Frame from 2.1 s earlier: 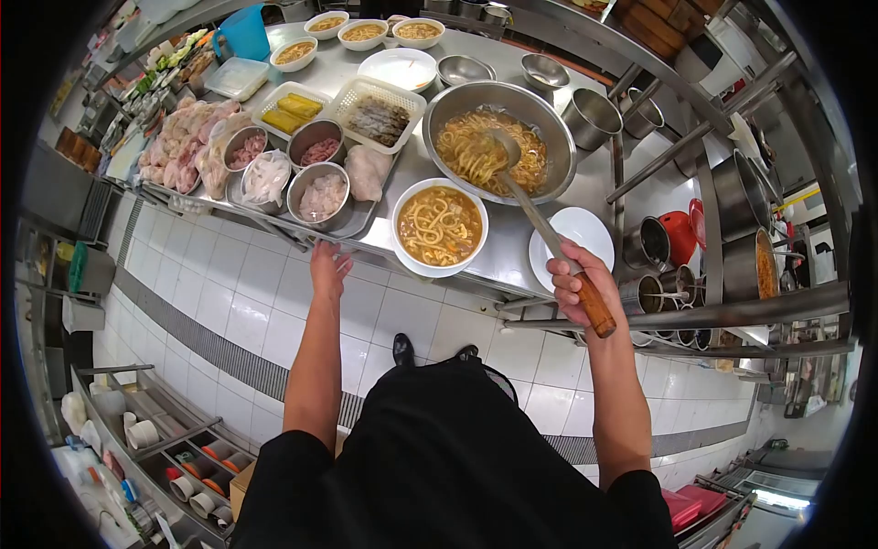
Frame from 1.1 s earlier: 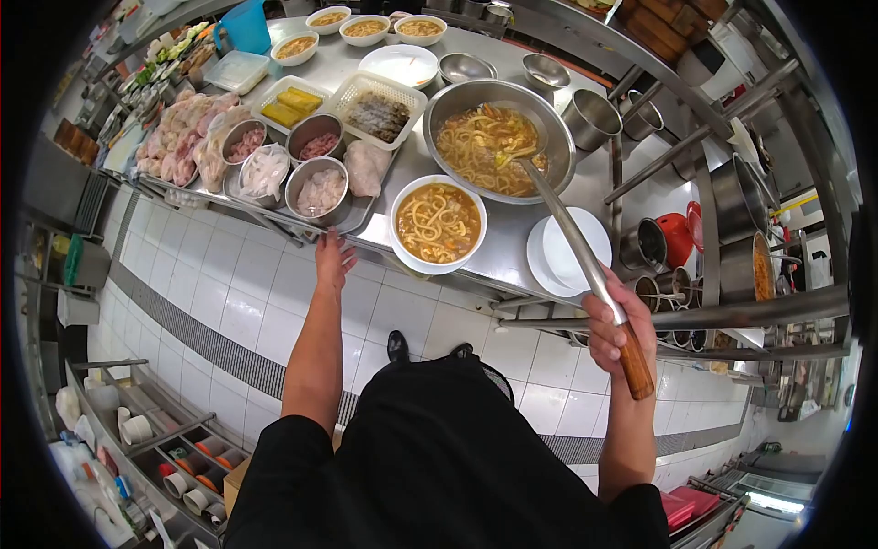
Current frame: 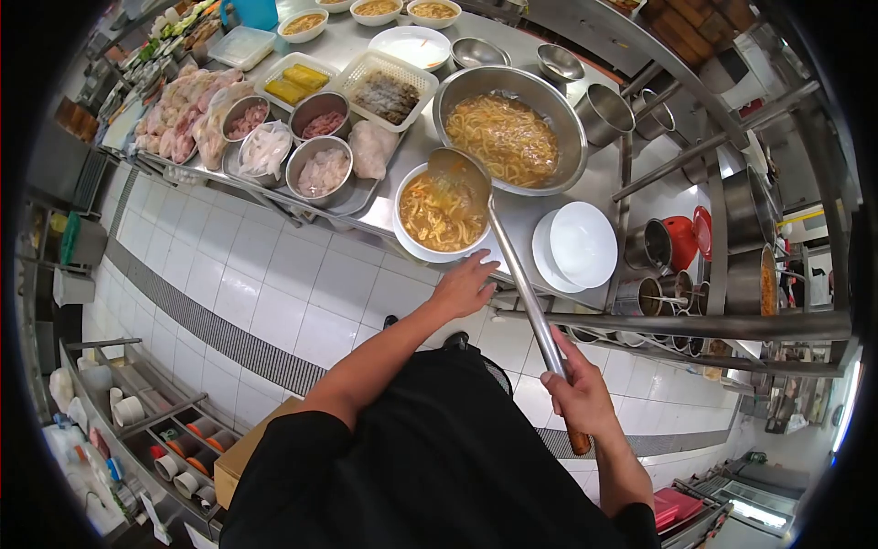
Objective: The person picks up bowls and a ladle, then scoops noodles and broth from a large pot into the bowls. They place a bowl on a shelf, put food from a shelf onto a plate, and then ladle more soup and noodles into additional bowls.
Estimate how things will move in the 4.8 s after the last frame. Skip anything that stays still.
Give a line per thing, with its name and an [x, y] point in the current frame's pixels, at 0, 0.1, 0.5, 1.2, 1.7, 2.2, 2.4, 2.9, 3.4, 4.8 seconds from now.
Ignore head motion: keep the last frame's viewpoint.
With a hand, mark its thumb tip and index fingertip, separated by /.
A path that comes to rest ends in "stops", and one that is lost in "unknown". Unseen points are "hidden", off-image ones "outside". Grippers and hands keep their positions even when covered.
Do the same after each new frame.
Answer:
long metal ladle with wooden handle: [519, 277] [515, 276] [500, 274] [600, 198] [557, 162] [542, 206] [537, 209] [575, 214] [583, 234] [602, 318]
left hand: [490, 285]/[494, 263] [490, 277]/[493, 255] [487, 278]/[484, 251] [530, 248]/[527, 251] [531, 242]/[528, 245] [505, 243]/[499, 247] [503, 244]/[499, 249] [410, 311]/[408, 314] [358, 331]/[357, 332] [387, 316]/[384, 318]
right hand: [545, 375]/[552, 330] [547, 378]/[554, 332] [544, 380]/[549, 335] [603, 252]/[610, 223] [564, 196]/[567, 177] [559, 226]/[548, 213] [559, 224]/[550, 224] [600, 234]/[586, 232] [607, 256]/[595, 259] [599, 390]/[610, 357]

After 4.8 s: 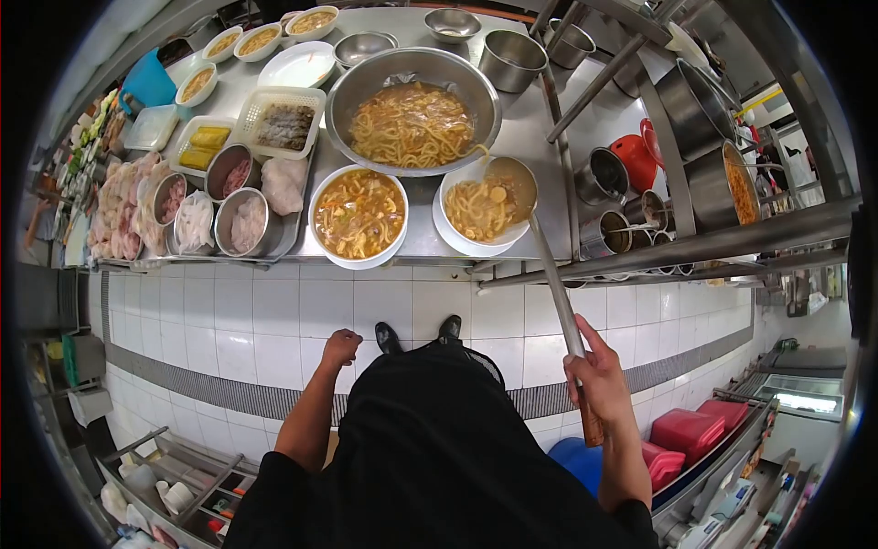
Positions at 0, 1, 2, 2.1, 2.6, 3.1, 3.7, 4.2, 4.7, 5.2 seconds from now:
long metal ladle with wooden handle: [553, 279] [503, 167] [466, 177] [489, 177] [508, 201] [570, 254] [558, 285] [554, 208] [447, 145] [413, 188]
left hand: [359, 332]/[357, 335] [346, 384]/[343, 377] [339, 358]/[340, 360] [340, 354]/[341, 356] [344, 349]/[344, 351] [349, 340]/[349, 342] [353, 334]/[352, 335] [345, 335]/[345, 338] [334, 367]/[336, 367] [329, 355]/[331, 355]
right hand: [570, 358]/[575, 317] [521, 192]/[521, 168] [507, 189]/[486, 195] [526, 186]/[502, 191] [547, 217]/[527, 216] [621, 323]/[599, 291] [569, 376]/[580, 336] [569, 298]/[577, 255] [457, 173]/[462, 154] [443, 193]/[431, 201]

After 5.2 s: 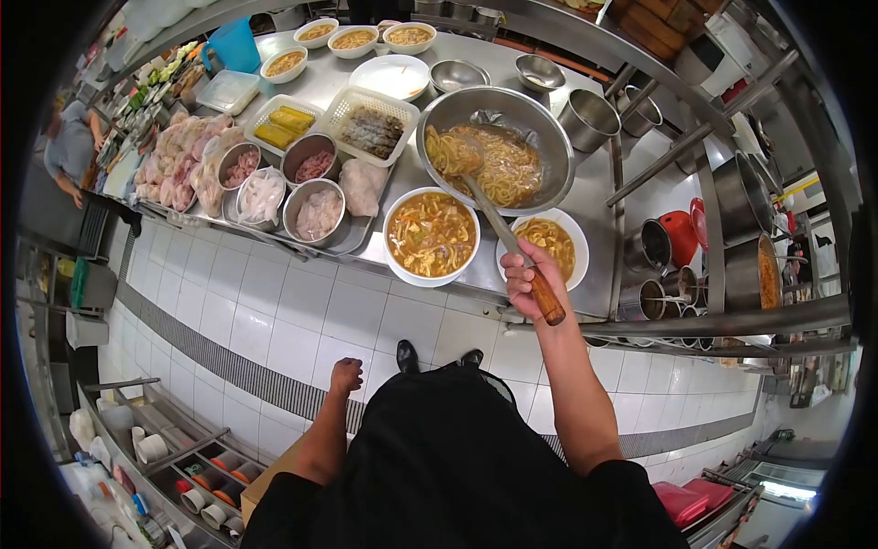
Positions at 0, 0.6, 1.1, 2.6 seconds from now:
long metal ladle with wooden handle: [498, 225] [543, 231] [614, 293] [582, 209]
left hand: [360, 358]/[360, 359] [366, 359]/[365, 360] [381, 345]/[381, 348] [371, 356]/[372, 358]
right hand: [523, 236]/[512, 241] [568, 254]/[558, 247] [643, 348]/[628, 320] [591, 240]/[594, 215]

